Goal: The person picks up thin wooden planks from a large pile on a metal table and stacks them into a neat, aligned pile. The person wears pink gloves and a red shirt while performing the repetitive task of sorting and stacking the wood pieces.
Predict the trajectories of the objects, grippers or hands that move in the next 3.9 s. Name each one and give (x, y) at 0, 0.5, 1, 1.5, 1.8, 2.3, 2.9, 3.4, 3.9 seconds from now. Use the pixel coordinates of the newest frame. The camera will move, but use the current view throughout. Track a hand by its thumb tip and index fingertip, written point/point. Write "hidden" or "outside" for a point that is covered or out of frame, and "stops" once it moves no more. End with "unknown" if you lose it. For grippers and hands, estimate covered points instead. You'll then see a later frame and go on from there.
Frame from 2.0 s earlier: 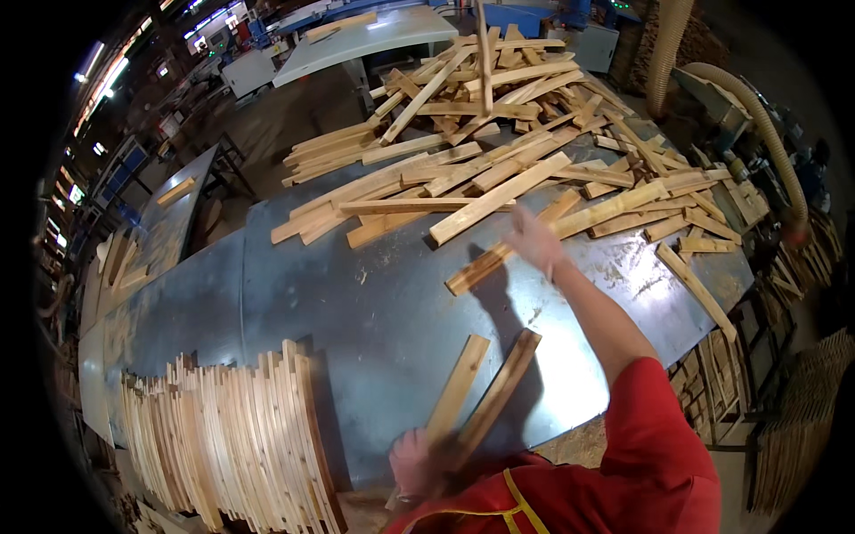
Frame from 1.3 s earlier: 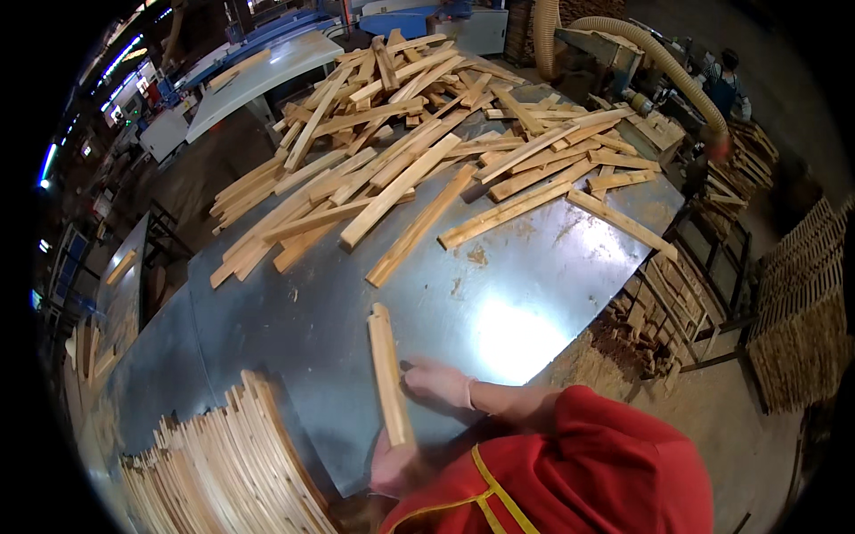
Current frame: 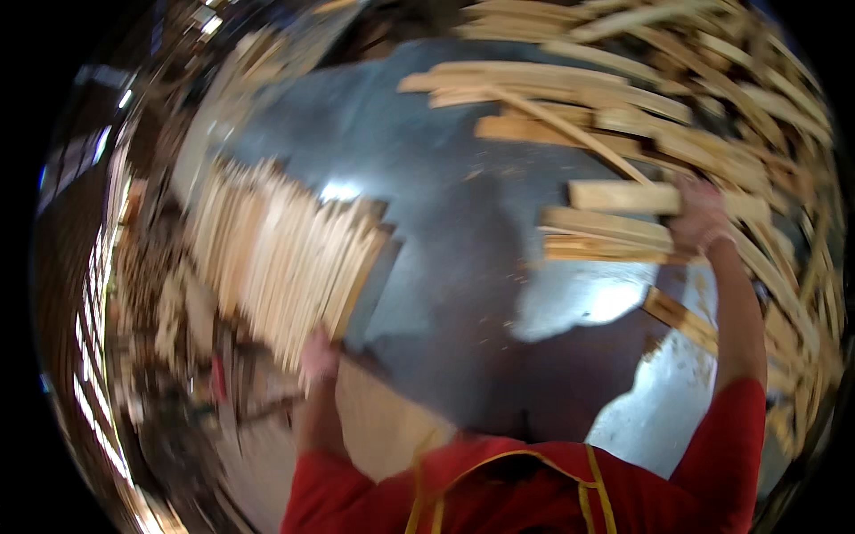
pair of short wooden planks: (355, 284) (349, 303) (346, 312) stops
wide pale wooden plank: (661, 199) (627, 329) (475, 352) (479, 338) (489, 308) (426, 338) (431, 339) (363, 301) (348, 317)
orange-brown wooden plank: (615, 250) (588, 357) (447, 405) (470, 395) (480, 382) (422, 366) (417, 365) (420, 359) (387, 331)
light tan wooden plank: (615, 227) (581, 325) (433, 396) (450, 383) (436, 374) (413, 359) (423, 354) (366, 309) (353, 328)
brownish wooden plank: (685, 322) (685, 322) (685, 322) (604, 260) (613, 263) (545, 361) (464, 338) (466, 341) (444, 321)
left hand: (331, 348)/(316, 326) (334, 336)/(325, 317) (439, 395)/(428, 358) (417, 375)/(415, 339) (437, 396)/(426, 352) (399, 430)/(417, 400) (409, 439)/(417, 408) (340, 385)/(323, 366) (395, 407)/(400, 391)
right hand: (675, 223)/(673, 182) (640, 349)/(640, 297) (475, 368)/(460, 340) (645, 328)/(656, 288) (590, 305)/(593, 309) (513, 374)/(511, 372) (437, 360)/(451, 342) (441, 359)/(434, 352) (422, 343)/(423, 333)

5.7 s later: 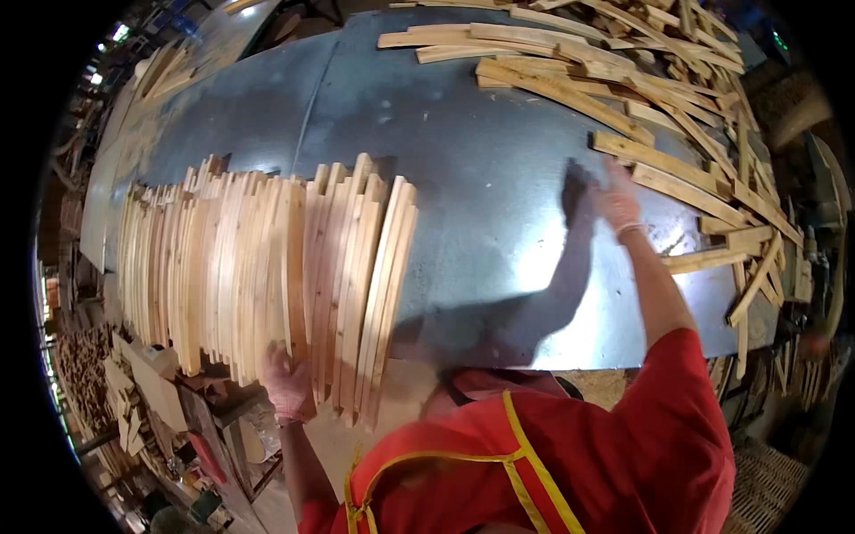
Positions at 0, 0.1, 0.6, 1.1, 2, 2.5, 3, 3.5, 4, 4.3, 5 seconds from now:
orange-brown wooden plank: (286, 271) (277, 276) (285, 267) (289, 306) stops
brownish wooden plank: (298, 271) (292, 278) (300, 266) (300, 303) stops
yellowish wooden plank: (661, 163) (651, 159) (649, 188) (519, 292) (517, 249) (414, 343) (355, 333) (306, 322) stops
rough tan wooden plank: (689, 195) (689, 195) (672, 204) (571, 278) (592, 231) (591, 233) (591, 233) (591, 233) (607, 218) (549, 239) (406, 294)
narrow yellowish wooden plank: hidden hidden hidden hidden (711, 287) (711, 287) (711, 287) (711, 287) (699, 287) (669, 283) (435, 288)
dark-ended wooden plank: hidden hidden hidden hidden (703, 237) (703, 237) (704, 236) (705, 235) (656, 259) stops
left hand: (301, 359)/(282, 340) (300, 356)/(271, 336) (311, 356)/(285, 342) (439, 356)/(424, 322) (512, 330)/(511, 311) (441, 340)/(437, 326) (319, 324)/(299, 305) (467, 312)/(465, 272) (562, 270)/(555, 242) (540, 310)/(538, 298) (352, 412)/(347, 409)
right hand: (590, 184)/(602, 158) (620, 175)/(631, 146) (612, 187)/(604, 170) (474, 351)/(463, 319) (567, 270)/(565, 243) (518, 328)/(490, 293) (554, 339)/(557, 299) (684, 264)/(701, 260) (706, 275)/(722, 280) (682, 270)/(684, 261) (432, 290)/(438, 284)

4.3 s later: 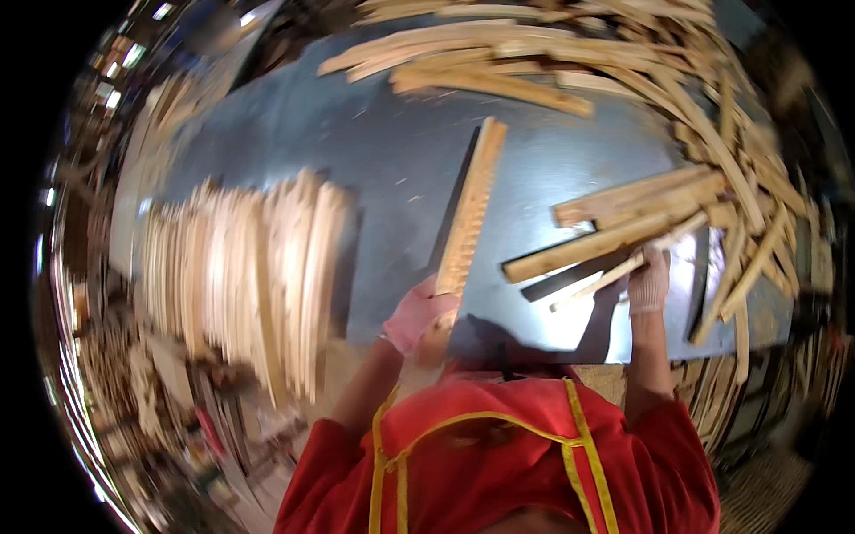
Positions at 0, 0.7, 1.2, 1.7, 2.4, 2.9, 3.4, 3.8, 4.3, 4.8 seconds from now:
rough tan wooden plank: (466, 224) (352, 285) (373, 291) (352, 292) (343, 299) hidden hidden hidden hidden hidden
narrow yellowish wooden plank: (628, 266) (372, 278) (376, 287) (362, 287) (354, 295) hidden hidden hidden hidden hidden
bundle of pale wooden planks: hidden (331, 285) (352, 293) (336, 294) (340, 299) (341, 287) (347, 287) (276, 152) (352, 286) (341, 287)
left hand: (450, 294)/(456, 284) (314, 390)/(313, 388) (339, 382)/(357, 375) (336, 369)/(337, 362) (339, 358)/(317, 337) (326, 322)/(323, 317) (339, 276)/(328, 273) (258, 235)/(213, 205) (325, 307)/(323, 287) (259, 340)/(269, 334)
right hand: (644, 250)/(650, 239) (368, 280)/(378, 275) (371, 292)/(374, 285) (353, 305)/(359, 280) (468, 51)/(459, 39) (348, 303)/(365, 281) (348, 268)/(359, 256) (304, 192)/(324, 130) (388, 296)/(389, 265) (363, 311)/(370, 272)

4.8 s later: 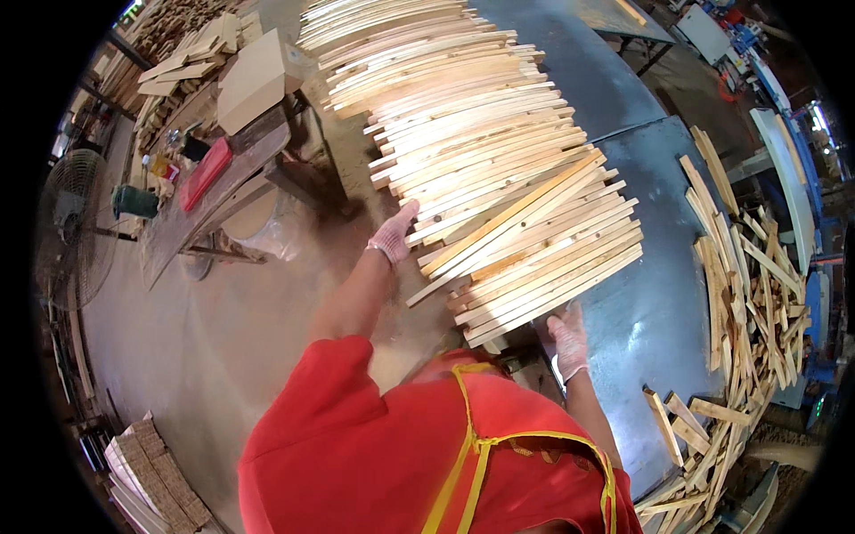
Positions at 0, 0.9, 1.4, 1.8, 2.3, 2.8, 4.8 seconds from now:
orange-brown wooden plank: (509, 211) (509, 211) (509, 211) (509, 211) (509, 211) (541, 199) (506, 191)
brownish wooden plank: (514, 216) (514, 216) (514, 216) (514, 216) (514, 216) (547, 206) (514, 208)
thin pale wooden plank: (494, 176) (565, 160) (601, 323) (589, 317) (701, 335) hidden hidden
left hand: (418, 203)/(426, 209) (493, 244)/(501, 218) (406, 192)/(407, 200) (401, 157)/(407, 177) (438, 175)/(433, 160) (488, 271)/(486, 215) (463, 297)/(467, 285)
right hand: (552, 322)/(572, 300) (590, 302)/(593, 288) (578, 336)/(595, 325) (563, 336)/(585, 329) (681, 348)/(677, 340) (567, 307)/(577, 306) (549, 305)/(557, 299)

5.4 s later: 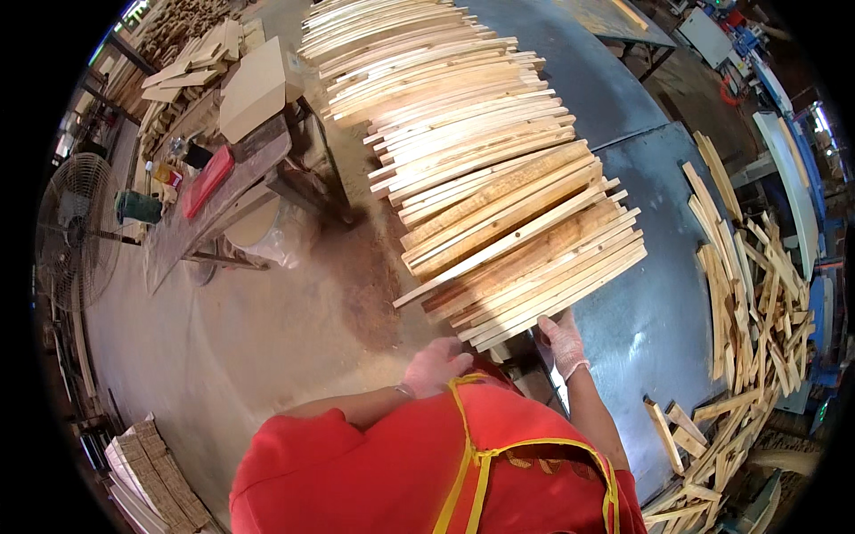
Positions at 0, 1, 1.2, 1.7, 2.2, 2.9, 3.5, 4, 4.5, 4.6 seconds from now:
thin tan wooden plank: (561, 302) (588, 288) (608, 304) (577, 304) (583, 305) (564, 269) (538, 256) hidden hidden hidden
left hand: (468, 359)/(455, 344) (418, 231)/(415, 221) (371, 192)/(372, 199) (407, 178)/(409, 185) (416, 202)/(418, 185) (501, 311)/(505, 272) (449, 220)/(436, 189) (465, 224)/(460, 190) (558, 387)/(590, 359) (573, 410)/(601, 386)
right hand: (538, 320)/(555, 300) (590, 278)/(586, 279) (599, 299)/(601, 301) (546, 310)/(564, 298) (562, 311)/(577, 302) (540, 277)/(584, 265) (478, 279)/(522, 252) (532, 292)/(545, 260) (632, 410)/(630, 406) (623, 411)/(623, 409)

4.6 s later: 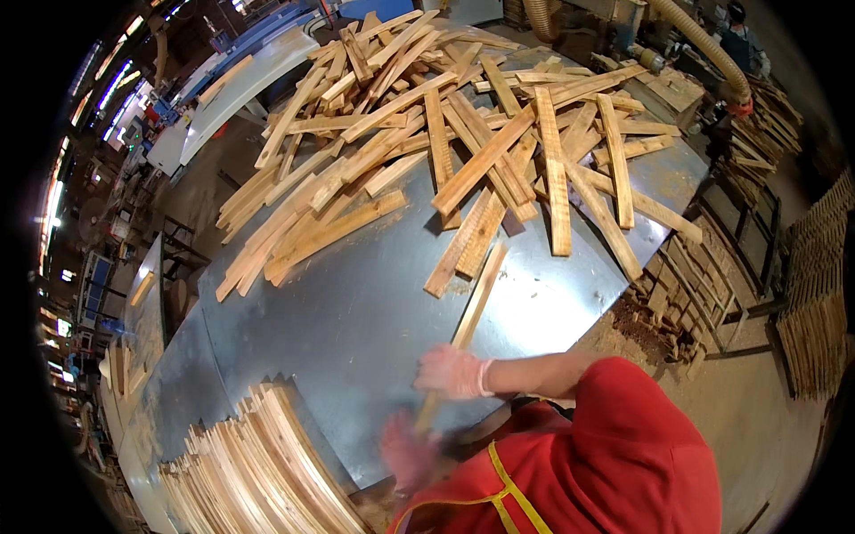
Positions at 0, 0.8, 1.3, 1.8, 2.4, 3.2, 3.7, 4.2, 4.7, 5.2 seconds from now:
dark-ended wooden plank: (464, 334) (410, 370) (344, 392) (306, 466) hidden hidden hidden hidden hidden hidden
saw-marked wooden plank: (553, 171) (444, 298) (348, 386) (318, 457) hidden hidden hidden hidden hidden hidden
slim brown wooden plank: hidden hidden hidden (424, 137) (404, 143) hidden hidden hidden hidden hidden
golden wooden plank: (484, 159) (484, 159) (484, 159) (484, 159) (484, 159) (484, 159) (484, 159) (484, 159) (414, 165) (391, 246)
broad rough wooden plank: hidden hidden hidden hidden hidden hidden (505, 187) (505, 187) (505, 187) (472, 232)
left hand: (434, 437)/(403, 415) (444, 432)/(438, 409) (397, 424)/(392, 430) (359, 465)/(327, 458) (426, 397)/(404, 386) (346, 464)/(322, 464) (392, 413)/(367, 396) (428, 383)/(404, 355) (386, 270)/(357, 239) (437, 355)/(424, 351)
right hand: (436, 375)/(434, 372) (475, 343)/(469, 316) (424, 448)/(412, 444) (494, 250)/(497, 226) (432, 202)/(431, 167) (418, 319)/(394, 145) unknown

